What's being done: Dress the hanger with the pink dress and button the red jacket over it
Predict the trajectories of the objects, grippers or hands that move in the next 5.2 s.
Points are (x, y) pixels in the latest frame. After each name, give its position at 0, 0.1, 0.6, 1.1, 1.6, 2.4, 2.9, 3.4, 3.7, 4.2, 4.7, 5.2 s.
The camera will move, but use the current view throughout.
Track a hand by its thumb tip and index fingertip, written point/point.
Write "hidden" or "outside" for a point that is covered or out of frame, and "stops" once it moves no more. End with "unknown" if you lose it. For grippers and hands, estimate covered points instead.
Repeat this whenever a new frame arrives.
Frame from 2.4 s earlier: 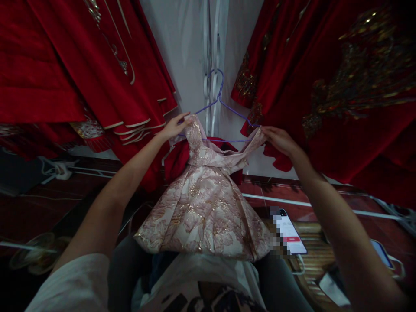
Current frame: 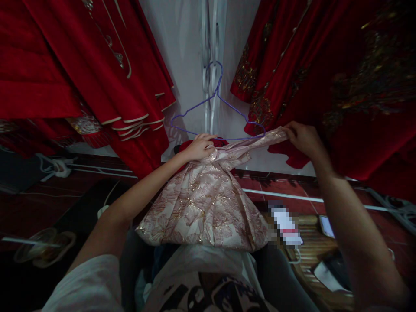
pink brocade dress: (205, 198) (205, 198) (208, 195) (206, 194) (207, 191) (206, 191) (207, 189) (207, 189) (206, 190) (207, 192) (206, 195) (208, 195)
red jacket: (220, 143) (220, 143) (220, 143) (220, 143) (220, 143) (220, 143) (220, 143) (179, 163) (176, 155) (201, 125) (190, 137) (201, 129)
left hand: (214, 149)/(213, 152) (213, 149)/(213, 152) (221, 148)/(221, 153) (212, 135)/(213, 136) (173, 131)/(176, 133) (183, 116)/(182, 117) (181, 144)/(181, 139) (182, 159)/(182, 151) (173, 144)/(174, 143) (188, 96)/(184, 97) (197, 122)/(197, 115) (191, 116)/(188, 109)
right hand: (285, 131)/(283, 131) (285, 131)/(283, 131) (262, 109)/(257, 109) (249, 115)/(248, 113) (250, 113)/(249, 113) (250, 114)/(249, 115) (250, 113)/(248, 113) (250, 114)/(250, 116) (250, 114)/(251, 116) (250, 115)/(251, 116) (226, 123)/(232, 124) (225, 127)/(225, 120)

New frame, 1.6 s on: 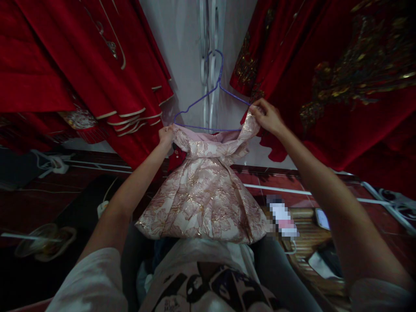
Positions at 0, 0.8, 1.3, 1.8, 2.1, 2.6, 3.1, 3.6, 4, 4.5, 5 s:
pink brocade dress: (205, 185) (205, 185) (205, 184) (206, 184) (205, 185) (206, 186) (205, 189) (202, 202) stops
red jacket: (177, 158) (177, 158) (177, 158) (176, 159) (173, 150) (199, 119) (188, 131) (200, 123) (214, 122) (217, 125) (215, 121)
purple wire hanger: (218, 94) (217, 93) (218, 93) (219, 93) (218, 91) (218, 90) (212, 87) stops
left hand: (171, 125)/(174, 128) (180, 110)/(180, 111) (179, 139)/(179, 134) (181, 155)/(181, 146) (171, 139)/(172, 138) (186, 89)/(182, 89) (196, 116)/(196, 108) (190, 110)/(186, 103) (193, 112)/(190, 104) (193, 114)/(189, 104) (184, 111)/(183, 104)
right hand: (250, 107)/(248, 106) (249, 107)/(249, 109) (250, 107)/(248, 107) (250, 107)/(250, 110) (250, 108)/(250, 110) (250, 108)/(251, 110) (225, 117)/(231, 118) (224, 121)/(224, 114) (275, 114)/(270, 105) (280, 121)/(283, 112) (260, 105)/(258, 117)

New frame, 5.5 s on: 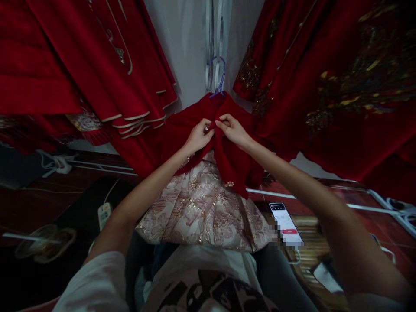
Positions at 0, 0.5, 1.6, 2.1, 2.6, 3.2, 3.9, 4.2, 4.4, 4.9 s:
left hand: (215, 130)/(215, 127) (212, 136)/(217, 132) (213, 139)/(212, 137) (214, 140)/(216, 138) (192, 157)/(193, 147) (212, 165)/(212, 161) (202, 150)/(205, 148) (214, 177)/(218, 163) (204, 163)/(207, 161) (188, 151)/(183, 145)
right hand: (212, 120)/(218, 123) (218, 131)/(217, 124) (214, 135)/(214, 130) (217, 138)/(219, 130) (228, 159)/(228, 158) (226, 156)/(228, 149) (211, 157)/(217, 149) (218, 146)/(221, 137) (204, 152)/(205, 143) (197, 150)/(196, 145)

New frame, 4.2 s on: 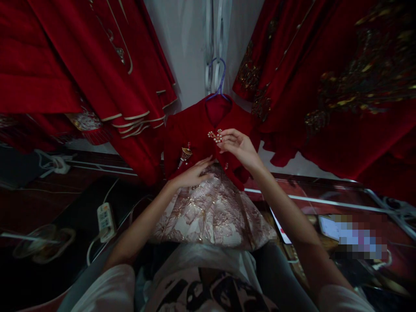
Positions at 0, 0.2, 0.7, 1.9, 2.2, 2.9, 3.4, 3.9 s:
left hand: (213, 176)/(218, 163) (204, 163)/(207, 161) (187, 152)/(183, 145) (191, 149)/(189, 147) (191, 150)/(190, 148) (189, 166)/(185, 164) (203, 172)/(203, 166) (203, 174)/(200, 170)
right hand: (218, 146)/(221, 137) (204, 152)/(205, 143) (196, 150)/(196, 145) (193, 146)/(195, 146) (194, 147)/(195, 146) (213, 163)/(214, 162) (215, 171)/(218, 169) (204, 168)/(205, 166)

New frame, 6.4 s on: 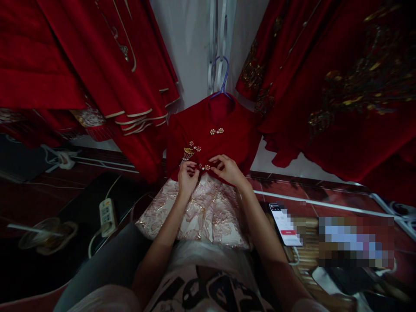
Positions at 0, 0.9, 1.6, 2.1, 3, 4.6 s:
red jacket: (214, 140) (215, 140) (216, 140) (217, 141) (218, 142) (174, 152)
left hand: (197, 170)/(195, 164) (204, 170)/(200, 169) (194, 148)/(195, 148) (205, 142)/(207, 147) (220, 132)/(221, 132) (178, 123)/(176, 122)
right hand: (212, 168)/(210, 162) (206, 171)/(206, 166) (217, 172)/(215, 169) (214, 174)/(212, 171) (214, 172)/(216, 172) (257, 115)/(256, 123)

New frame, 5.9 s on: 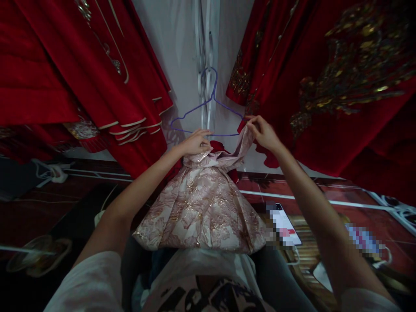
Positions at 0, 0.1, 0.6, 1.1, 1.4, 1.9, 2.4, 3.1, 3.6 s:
red jacket: (217, 146) (217, 146) (217, 146) (217, 146) (217, 146) (217, 146) (174, 163) (184, 142) (186, 137)
left hand: (211, 149)/(211, 149) (211, 150)/(211, 151) (210, 150)/(210, 150) (209, 137)/(210, 139) (167, 133)/(170, 137) (179, 120)/(182, 123) (173, 162)/(173, 159) (195, 104)/(193, 106) (195, 110)/(190, 115)
right hand: (248, 124)/(246, 124) (252, 123)/(250, 122) (268, 128)/(266, 127) (249, 110)/(246, 106) (252, 109)/(249, 103) (250, 111)/(248, 104) (249, 112)/(248, 105) (249, 111)/(248, 109) (216, 130)/(218, 132)

